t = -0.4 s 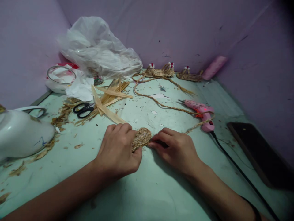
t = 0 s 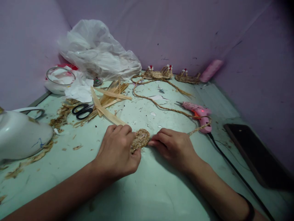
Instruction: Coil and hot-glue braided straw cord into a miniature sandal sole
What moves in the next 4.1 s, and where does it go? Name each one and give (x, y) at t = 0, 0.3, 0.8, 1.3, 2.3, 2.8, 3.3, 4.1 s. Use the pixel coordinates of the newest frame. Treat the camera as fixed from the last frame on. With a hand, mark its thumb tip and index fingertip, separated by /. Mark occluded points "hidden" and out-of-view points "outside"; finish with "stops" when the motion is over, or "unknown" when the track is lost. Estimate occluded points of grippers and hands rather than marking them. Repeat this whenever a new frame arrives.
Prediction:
coiled braided straw sole with trailing cord: (140, 140) (139, 139) (140, 139) (140, 139) (137, 140) (137, 134) (142, 139) (140, 142)
left hand: (138, 147)/(136, 141) (137, 147)/(137, 141) (138, 146)/(137, 141) (138, 146)/(137, 142) (134, 147)/(135, 144) (126, 139)/(131, 140) (135, 141)/(140, 138) (138, 146)/(140, 148)
right hand: (149, 141)/(152, 142) (152, 142)/(152, 142) (155, 137)/(150, 138) (155, 135)/(153, 136) (145, 149)/(141, 148) (137, 139)/(137, 142) (147, 139)/(140, 143) (144, 148)/(140, 150)

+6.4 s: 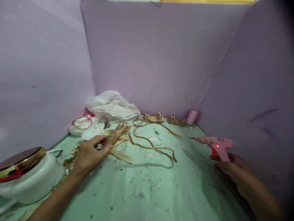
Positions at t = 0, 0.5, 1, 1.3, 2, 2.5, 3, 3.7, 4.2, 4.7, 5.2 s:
coiled braided straw sole with trailing cord: (110, 139) (136, 167) (135, 166) (135, 166) (135, 166) (135, 166) (136, 166) (136, 166) (136, 167) (137, 169) (138, 172)
pink hot glue gun: hidden (187, 164) (178, 174) (177, 174) (181, 172) (181, 169) (183, 165) (185, 166) (183, 167) stops
left hand: (112, 146)/(111, 139) (132, 172)/(137, 159) (132, 172)/(137, 159) (133, 171)/(137, 159) (133, 172)/(137, 159) (132, 172)/(138, 159) (133, 173)/(139, 160) (133, 172)/(137, 160) (133, 172)/(137, 159) (132, 175)/(138, 161) (133, 177)/(139, 163)

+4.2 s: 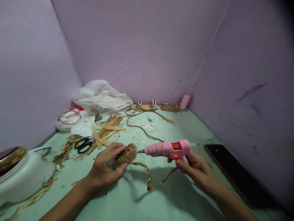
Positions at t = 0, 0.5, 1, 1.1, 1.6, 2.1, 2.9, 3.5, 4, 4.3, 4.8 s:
coiled braided straw sole with trailing cord: (127, 155) (128, 157) (128, 160) (129, 160) (129, 171) (128, 168) (135, 178) stops
pink hot glue gun: (172, 150) (172, 149) (171, 148) (171, 148) (176, 124) (181, 132) stops
left hand: (124, 160)/(127, 148) (124, 163)/(128, 150) (124, 165)/(129, 152) (125, 165)/(130, 152) (126, 177)/(131, 166) (126, 172)/(129, 162) (132, 183)/(137, 171) (132, 183)/(138, 172) stops
right hand: (175, 160)/(170, 162) (176, 158)/(172, 161) (175, 158)/(174, 162) (175, 158)/(174, 163) (176, 127)/(180, 135) (149, 201)/(153, 163) (150, 180)/(152, 183) (152, 179)/(155, 182) (150, 170)/(153, 172) (153, 165)/(152, 168) (147, 162)/(149, 165)

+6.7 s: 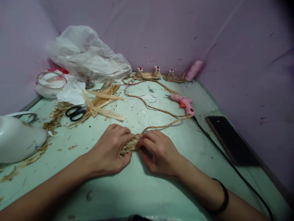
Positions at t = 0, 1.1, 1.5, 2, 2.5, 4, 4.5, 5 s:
coiled braided straw sole with trailing cord: (131, 143) (132, 138) (141, 137) (135, 122) (114, 115) (118, 117) stops
pink hot glue gun: (184, 103) (184, 103) (184, 103) (184, 103) (185, 101) (170, 123) (171, 122) (173, 120)
left hand: (131, 149)/(137, 142) (125, 145)/(133, 134) (132, 145)/(143, 127) (139, 133)/(137, 128) (111, 123)/(109, 118) (119, 121)/(119, 116) (119, 123)/(119, 117) (121, 124)/(121, 119)
right hand: (142, 149)/(141, 149) (170, 128)/(170, 135) (146, 146)/(141, 135) (141, 137)/(138, 124) (192, 106)/(194, 107) (171, 136)/(168, 137) (172, 136)/(173, 140) (174, 134)/(173, 136)

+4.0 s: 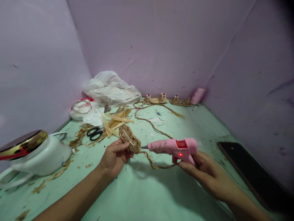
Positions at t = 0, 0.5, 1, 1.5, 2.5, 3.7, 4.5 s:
coiled braided straw sole with trailing cord: (130, 139) (130, 140) (131, 141) (134, 144) (136, 146) (138, 149) (140, 152)
pink hot glue gun: (177, 148) (178, 147) (179, 146) (179, 147) (182, 146) (181, 146) (191, 129)
left hand: (131, 144)/(131, 139) (131, 145)/(131, 140) (132, 146)/(133, 141) (135, 148)/(135, 144) (137, 153)/(138, 147) (139, 156)/(141, 152) (140, 159)/(141, 157)
right hand: (177, 162)/(176, 163) (179, 162)/(181, 166) (180, 160)/(180, 162) (179, 160)/(184, 165) (186, 158)/(178, 161) (184, 158)/(186, 168) (191, 140)/(187, 142)

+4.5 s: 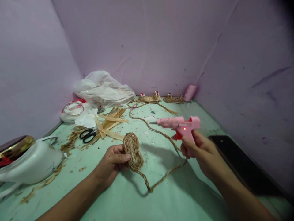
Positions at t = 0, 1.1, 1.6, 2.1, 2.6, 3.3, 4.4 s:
left hand: (133, 159)/(134, 156) (132, 159)/(128, 152) (132, 160)/(128, 156) (131, 160)/(128, 156) (134, 162)/(136, 157) (135, 161)/(136, 159) (133, 163)/(133, 155)
right hand: (182, 137)/(178, 139) (148, 175)/(144, 175) (145, 159)/(148, 162) (142, 153)/(143, 153) (142, 157)/(146, 156) (142, 154)/(145, 154) (145, 162)/(146, 164)

